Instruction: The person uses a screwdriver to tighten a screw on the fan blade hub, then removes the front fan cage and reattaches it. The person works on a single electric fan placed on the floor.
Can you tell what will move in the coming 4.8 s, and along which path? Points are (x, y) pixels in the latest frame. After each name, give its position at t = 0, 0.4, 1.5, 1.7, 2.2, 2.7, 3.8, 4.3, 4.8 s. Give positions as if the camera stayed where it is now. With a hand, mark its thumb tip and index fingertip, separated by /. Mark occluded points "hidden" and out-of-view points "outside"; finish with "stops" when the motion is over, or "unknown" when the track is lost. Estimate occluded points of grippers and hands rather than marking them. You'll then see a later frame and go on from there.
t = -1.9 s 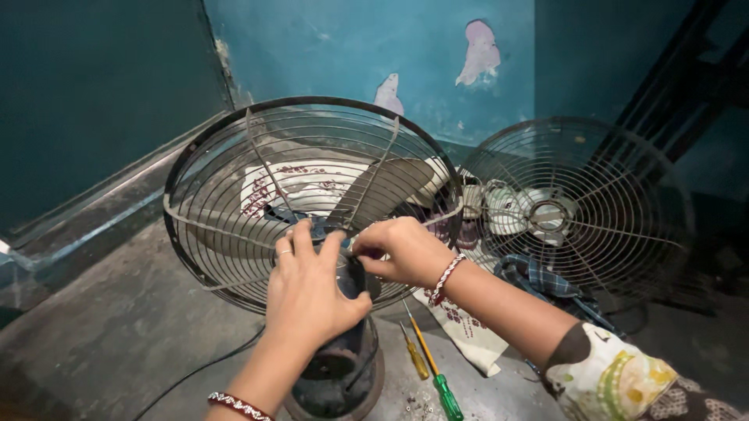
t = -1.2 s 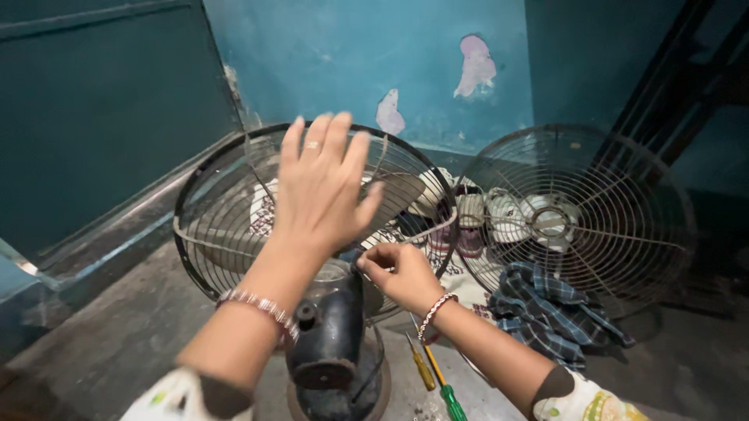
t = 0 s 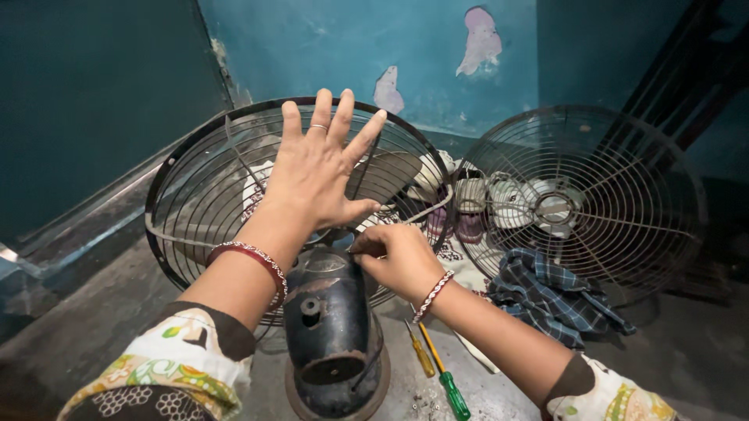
black table fan with wire cage: (311, 236) (312, 238) (311, 236) (312, 236) (318, 225) (333, 220) (339, 220) (334, 218) (330, 216)
left hand: (376, 209)/(379, 109) (360, 218)/(378, 110) (371, 215)/(377, 96) (374, 214)/(368, 95) (373, 179)/(373, 103) (354, 229)/(334, 193) (368, 267)/(336, 200) stops
right hand: (359, 260)/(356, 251) (354, 261)/(354, 252) (372, 239)/(366, 227) (372, 235)/(365, 224) (383, 253)/(377, 246) (414, 205)/(411, 197) (370, 261)/(367, 250) (364, 261)/(361, 253) (367, 263)/(361, 252)

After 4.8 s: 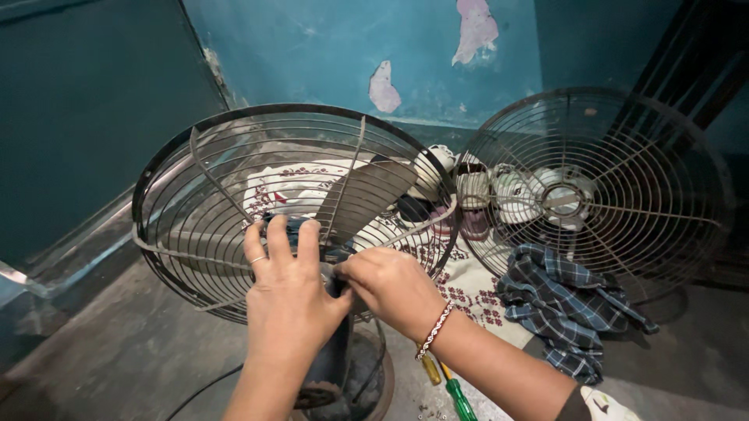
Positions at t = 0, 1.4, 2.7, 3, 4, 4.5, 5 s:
right hand: (352, 284)/(345, 272) (350, 281)/(346, 270) (355, 290)/(356, 283) (346, 279)/(345, 272) stops

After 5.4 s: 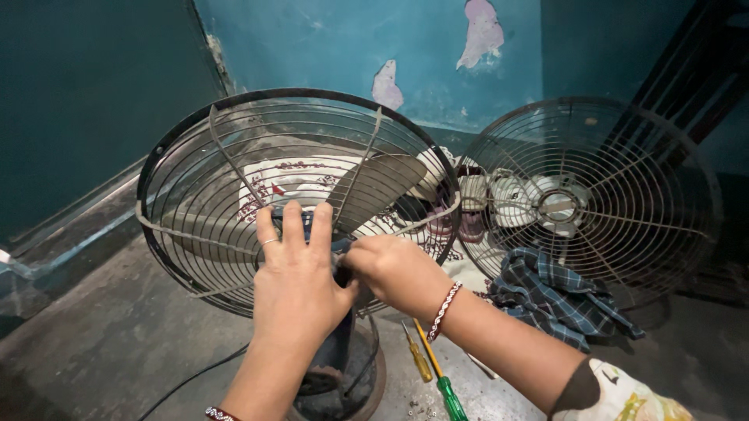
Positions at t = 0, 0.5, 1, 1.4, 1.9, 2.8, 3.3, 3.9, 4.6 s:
left hand: (355, 286)/(324, 200) (353, 282)/(322, 196) (354, 284)/(323, 196) (354, 285)/(322, 197) (353, 286)/(322, 200) (353, 284)/(322, 197) (348, 296)/(310, 187) (344, 285)/(249, 234) (352, 287)/(272, 227)
right hand: (361, 276)/(351, 266) (354, 265)/(347, 254) (347, 257)/(358, 263) (354, 265)/(348, 254) (350, 270)/(355, 261) (359, 275)/(348, 257) (356, 259)/(354, 248) (362, 257)/(361, 256) (363, 253)/(364, 254)

